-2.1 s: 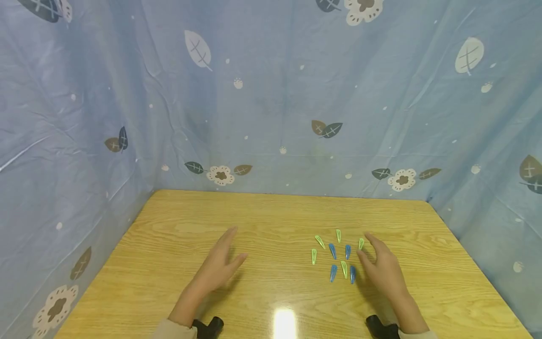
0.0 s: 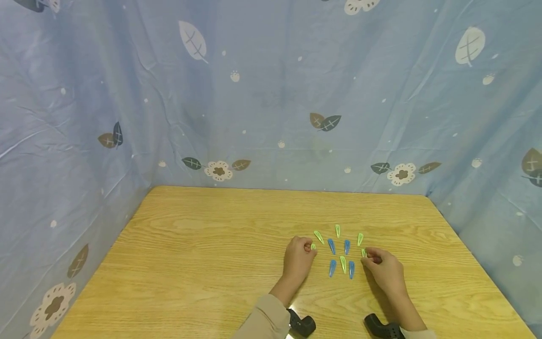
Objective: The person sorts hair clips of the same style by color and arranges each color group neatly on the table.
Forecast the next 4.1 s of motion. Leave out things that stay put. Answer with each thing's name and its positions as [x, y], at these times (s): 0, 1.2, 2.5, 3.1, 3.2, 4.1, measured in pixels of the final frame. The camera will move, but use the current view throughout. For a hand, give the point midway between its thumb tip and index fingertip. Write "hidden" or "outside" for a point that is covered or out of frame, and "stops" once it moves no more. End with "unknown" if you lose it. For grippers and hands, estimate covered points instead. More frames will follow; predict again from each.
light green snap hair clip: [313, 248] [313, 242] [259, 232] stops
left hand: [317, 249] [315, 244] [261, 232] [257, 233] stops

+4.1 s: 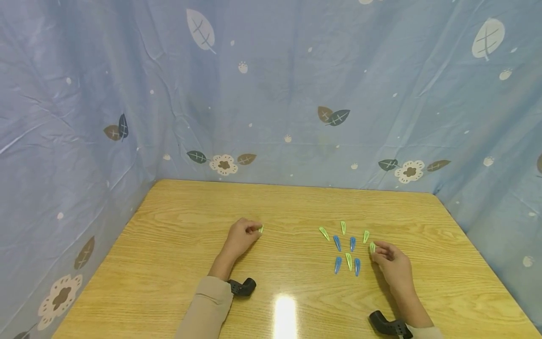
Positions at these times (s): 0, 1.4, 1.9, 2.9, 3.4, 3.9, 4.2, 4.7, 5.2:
light green snap hair clip: [373, 249] [290, 230] [270, 232] [264, 228] stops
right hand: [376, 249] [293, 230] [272, 230] [268, 230] [269, 229] [271, 228] [284, 230] [324, 229] [361, 229]

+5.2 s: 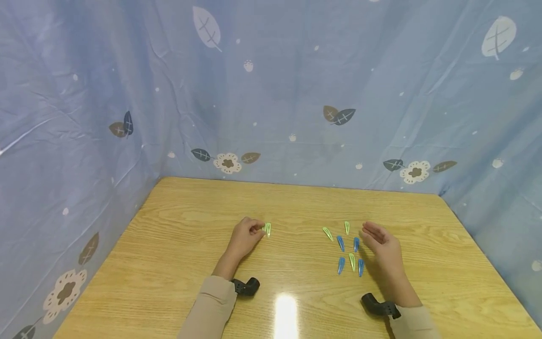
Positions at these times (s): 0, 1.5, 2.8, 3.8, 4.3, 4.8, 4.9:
light green snap hair clip: hidden [370, 236] [368, 231] [313, 227] [287, 230] [277, 230] [277, 229]
right hand: [366, 229] [376, 237] [373, 229] [316, 225] [290, 227] [279, 226] [278, 226]

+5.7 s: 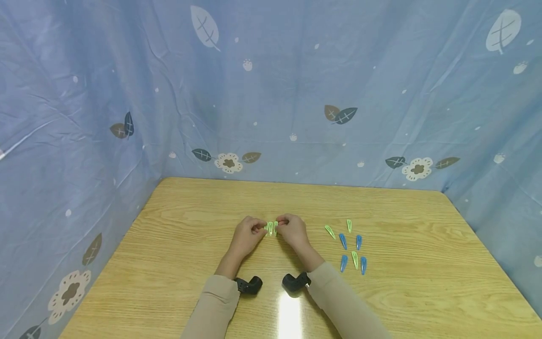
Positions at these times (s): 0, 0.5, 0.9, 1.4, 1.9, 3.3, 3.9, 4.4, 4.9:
right hand: [277, 226] [278, 226] [279, 224] [289, 230] [323, 240] [361, 254] [357, 253] stops

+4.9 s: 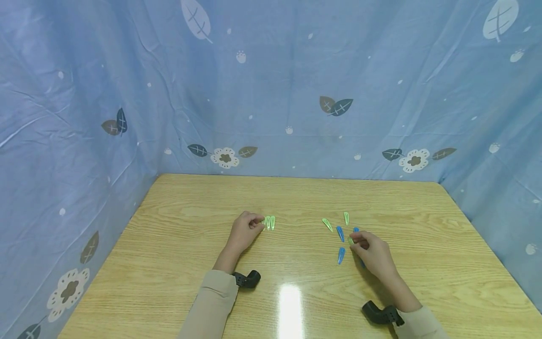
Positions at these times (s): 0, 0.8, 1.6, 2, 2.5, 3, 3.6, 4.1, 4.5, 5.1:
light green snap hair clip: [351, 242] [351, 240] [320, 235] [297, 232] [281, 226] [279, 222] stops
right hand: [354, 243] [354, 236] [323, 232] [299, 229] [284, 223] [281, 220] [280, 220] [282, 216] [281, 215] [291, 216]

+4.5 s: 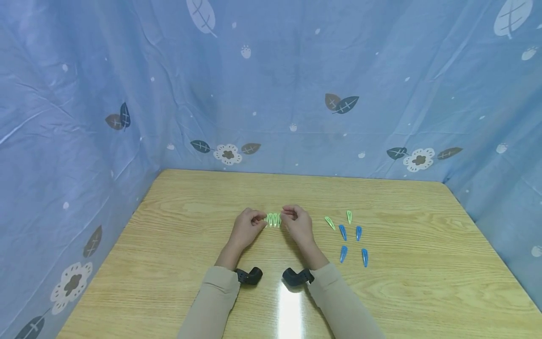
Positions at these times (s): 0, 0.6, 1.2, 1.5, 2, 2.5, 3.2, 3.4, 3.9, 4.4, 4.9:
light green snap hair clip: [349, 217] [349, 217] [349, 217] [349, 217] [349, 217] [350, 216] [350, 214] [352, 214] [352, 215] [335, 219] [309, 222]
right hand: [284, 213] [294, 214] [339, 216] [355, 214] [358, 216] [355, 215] [355, 214] [356, 213] [356, 214] [338, 217] [312, 221]

